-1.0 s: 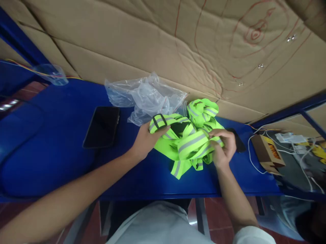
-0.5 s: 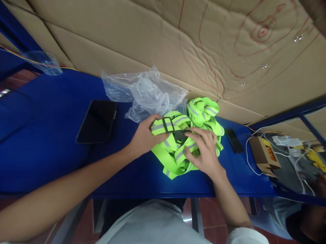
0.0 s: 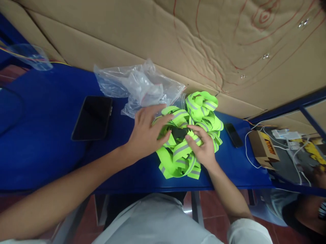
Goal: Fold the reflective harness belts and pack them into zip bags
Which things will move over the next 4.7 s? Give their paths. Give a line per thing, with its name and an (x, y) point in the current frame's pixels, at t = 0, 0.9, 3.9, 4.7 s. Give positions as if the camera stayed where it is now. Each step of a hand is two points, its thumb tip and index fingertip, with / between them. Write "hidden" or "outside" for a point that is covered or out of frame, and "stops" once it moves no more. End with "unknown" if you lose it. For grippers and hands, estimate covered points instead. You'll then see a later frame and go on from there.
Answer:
neon green reflective harness belt with black buckle: (178, 149) (179, 155) (184, 178) (169, 161)
left hand: (169, 132)/(173, 117) (177, 142)/(176, 137) (19, 86)/outside (163, 112)/(165, 110)
right hand: (186, 137)/(186, 127) (190, 144)/(191, 136) (291, 168)/(302, 174) (200, 130)/(199, 132)

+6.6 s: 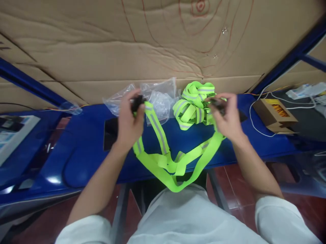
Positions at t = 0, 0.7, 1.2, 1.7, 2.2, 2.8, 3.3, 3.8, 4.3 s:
neon green reflective harness belt with black buckle: (176, 163) (172, 154) (169, 155) (171, 156) stops
left hand: (145, 107)/(140, 93) (158, 126)/(169, 116) (164, 126)/(171, 118) (170, 132)/(179, 120) (121, 126)/(98, 118) (120, 131)/(104, 121) (113, 138)/(113, 133) (110, 148)/(112, 144) (104, 127)/(107, 124)
right hand: (209, 109)/(212, 94) (180, 127)/(175, 122) (179, 129)/(173, 124) (181, 131)/(171, 125) (181, 132)/(173, 131) stops

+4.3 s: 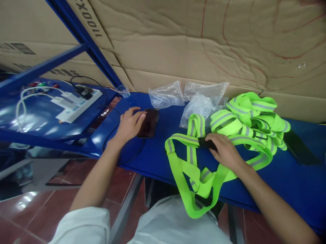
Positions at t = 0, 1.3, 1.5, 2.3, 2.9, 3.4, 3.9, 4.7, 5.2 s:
left hand: (144, 116)/(146, 113) (142, 128)/(146, 125) (143, 129)/(147, 127) (148, 129)/(150, 126) (141, 133)/(146, 131) (150, 139)/(155, 138) (204, 151)/(208, 137) (152, 138)/(149, 129) (157, 139)/(155, 130)

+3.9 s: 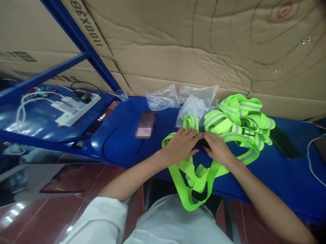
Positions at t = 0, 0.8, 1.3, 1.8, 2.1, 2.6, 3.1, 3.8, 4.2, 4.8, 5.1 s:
left hand: (198, 149)/(201, 135) (149, 138)/(146, 130) (154, 138)/(152, 130) (190, 145)/(193, 138) (180, 148)/(184, 142) (135, 128)/(138, 123) (142, 109)/(146, 108) (147, 113)/(148, 108) (147, 110)/(147, 108) (151, 121)/(151, 108) (150, 116)/(151, 108)

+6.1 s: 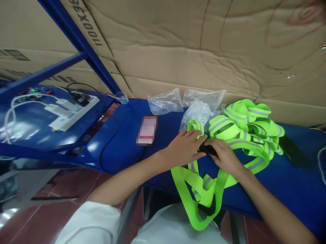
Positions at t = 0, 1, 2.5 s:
left hand: (205, 154)/(206, 139) (202, 146)/(210, 134) (213, 160)/(215, 142)
right hand: (213, 152)/(205, 146) (221, 147)/(215, 135) (220, 149)/(216, 133)

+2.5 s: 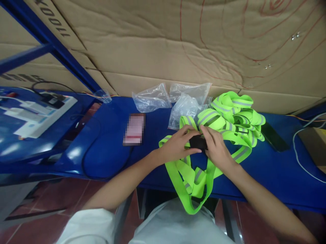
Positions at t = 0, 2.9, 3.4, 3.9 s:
neon green reflective harness belt with black buckle: (193, 169) hidden hidden (209, 228)

